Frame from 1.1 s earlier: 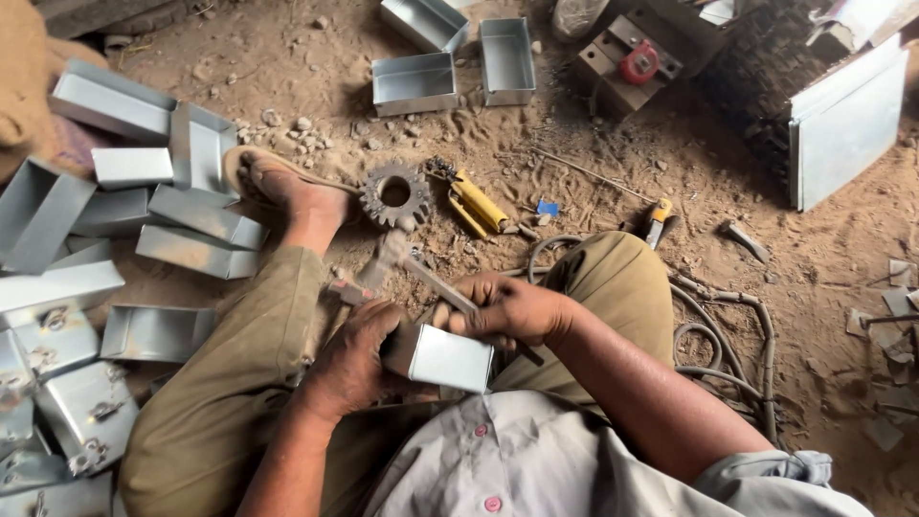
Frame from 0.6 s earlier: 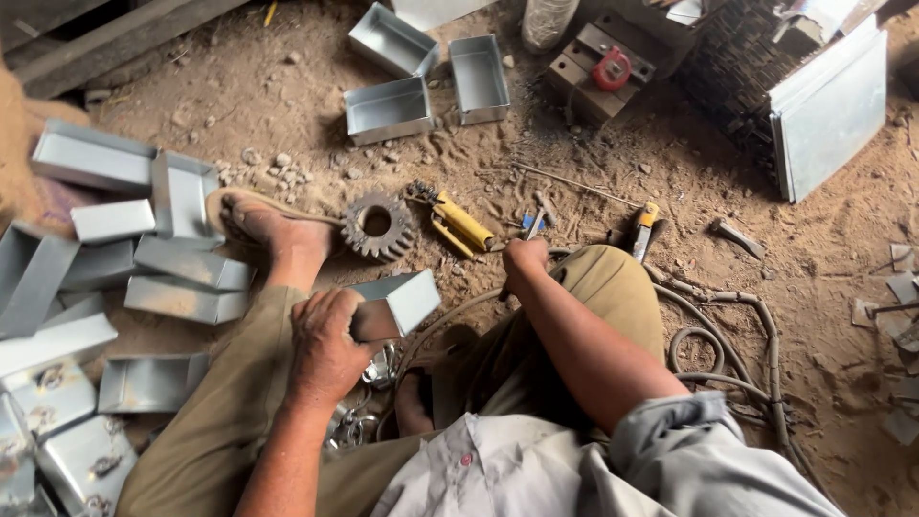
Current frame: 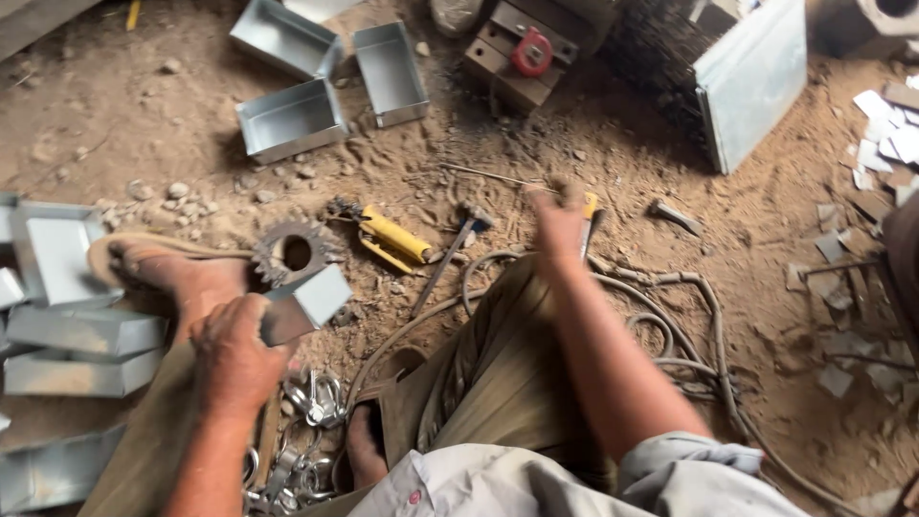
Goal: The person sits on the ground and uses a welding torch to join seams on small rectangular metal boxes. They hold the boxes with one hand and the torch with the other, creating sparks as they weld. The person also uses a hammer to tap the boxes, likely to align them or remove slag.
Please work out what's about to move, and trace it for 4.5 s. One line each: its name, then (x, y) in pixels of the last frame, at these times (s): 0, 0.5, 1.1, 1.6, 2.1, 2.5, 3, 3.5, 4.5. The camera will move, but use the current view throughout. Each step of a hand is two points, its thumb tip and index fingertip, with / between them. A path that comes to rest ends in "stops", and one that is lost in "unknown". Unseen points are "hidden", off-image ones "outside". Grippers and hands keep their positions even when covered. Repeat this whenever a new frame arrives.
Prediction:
small rectangular metal box: (306, 304) (292, 273) (275, 272) (278, 263) stops
yellow and black welding electrode holder: (587, 225) (583, 218) (545, 187) (447, 276) (439, 266) (438, 269) (475, 295) (479, 312) (477, 314)
left hand: (293, 332)/(268, 315) (275, 305)/(263, 275) (276, 308)/(233, 243) (245, 303)/(234, 250) (256, 304)/(233, 244) (254, 306)/(232, 243) (255, 307)/(232, 244) (252, 313)/(231, 247) (252, 307)/(227, 240)
right hand: (531, 195)/(551, 192) (559, 228)/(579, 235) (553, 203)/(533, 184) (416, 307)/(441, 277) (409, 299)/(436, 263) (411, 296)/(436, 264) (446, 324)/(463, 296) (454, 349)/(463, 323) (452, 352)/(461, 326)

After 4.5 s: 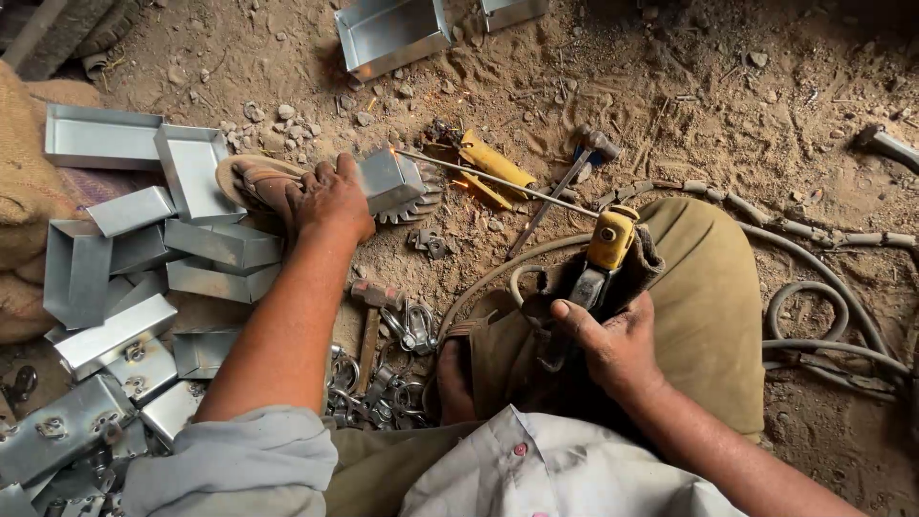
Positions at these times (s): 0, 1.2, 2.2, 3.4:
small rectangular metal box: (385, 181) (385, 177) (402, 185) (406, 188)
yellow and black welding electrode holder: (599, 269) (606, 251) (593, 248) (586, 245)
left hand: (361, 224)/(341, 153) (360, 222)/(341, 162) (402, 238)/(365, 163) (407, 234)/(371, 166)
right hand: (560, 305)/(575, 276) (568, 282)/(587, 260) (558, 281)/(576, 255) (549, 277)/(563, 254)

